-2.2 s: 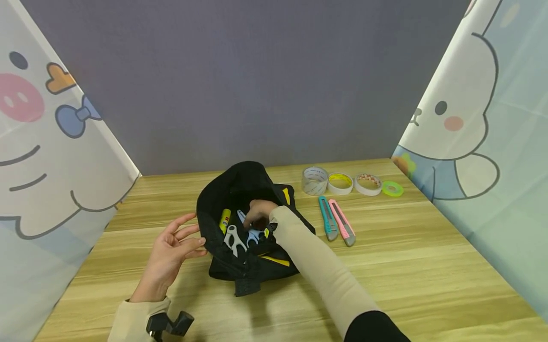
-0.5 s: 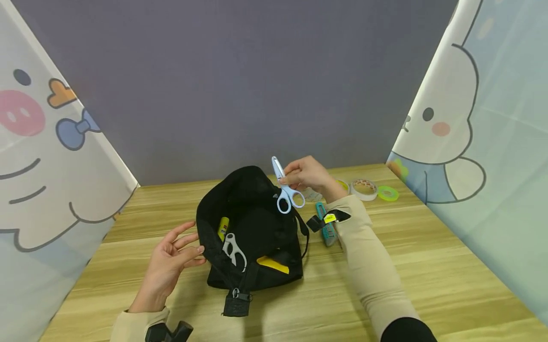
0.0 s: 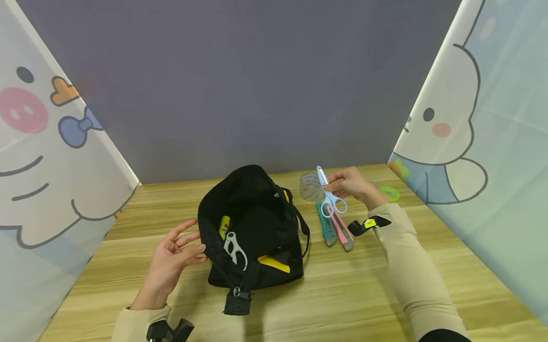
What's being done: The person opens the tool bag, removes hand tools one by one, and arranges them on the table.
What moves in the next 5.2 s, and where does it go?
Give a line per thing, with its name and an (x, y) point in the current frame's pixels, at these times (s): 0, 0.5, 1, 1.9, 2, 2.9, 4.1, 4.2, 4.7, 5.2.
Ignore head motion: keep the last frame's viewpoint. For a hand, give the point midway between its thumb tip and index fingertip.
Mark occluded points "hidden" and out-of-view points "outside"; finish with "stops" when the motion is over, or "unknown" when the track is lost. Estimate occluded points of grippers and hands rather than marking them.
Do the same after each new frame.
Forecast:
small light blue scissors: (329, 194) (353, 209) (358, 221) stops
large white scissors: (231, 237) (231, 237) (231, 237) (231, 237) (231, 237) (231, 237) (236, 235) (237, 233) (240, 224) (243, 213)
right hand: (327, 189) (352, 205) (358, 220) (343, 201) (334, 196) (230, 200) (238, 239) (239, 237) (243, 232) (246, 221)

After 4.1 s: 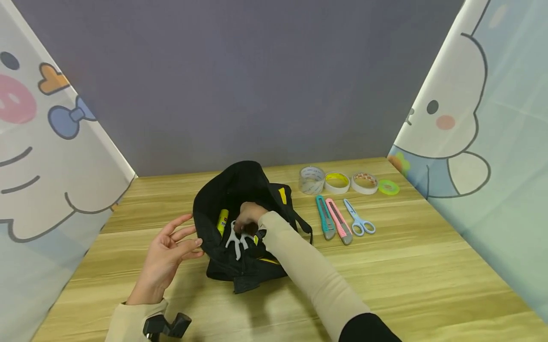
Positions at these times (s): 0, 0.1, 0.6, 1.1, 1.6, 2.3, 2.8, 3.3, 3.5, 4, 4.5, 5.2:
large white scissors: (235, 230) (236, 228) (239, 219) (242, 209) (243, 198) (268, 189) (302, 188) (334, 191) (353, 200) (376, 210) (378, 216) (380, 224)
right hand: (236, 233) (237, 232) (242, 227) (245, 216) (245, 206) (272, 196) (308, 195) (342, 197) (363, 205) (387, 217) unknown

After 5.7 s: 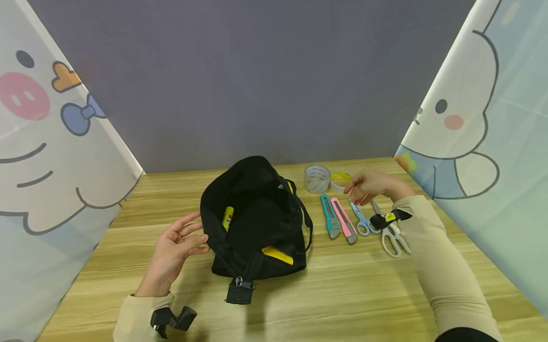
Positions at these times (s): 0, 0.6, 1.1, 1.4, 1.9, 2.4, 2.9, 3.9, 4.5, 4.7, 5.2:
yellow glue stick: (228, 218) (228, 218) (228, 218) (228, 218) (228, 218) (226, 222) (227, 220) (235, 198) (259, 183) (276, 181) hidden
right hand: (350, 199) (285, 189) (239, 193) (227, 200) (223, 222) (222, 224) (224, 221) (231, 197) (257, 181) (276, 178) unknown

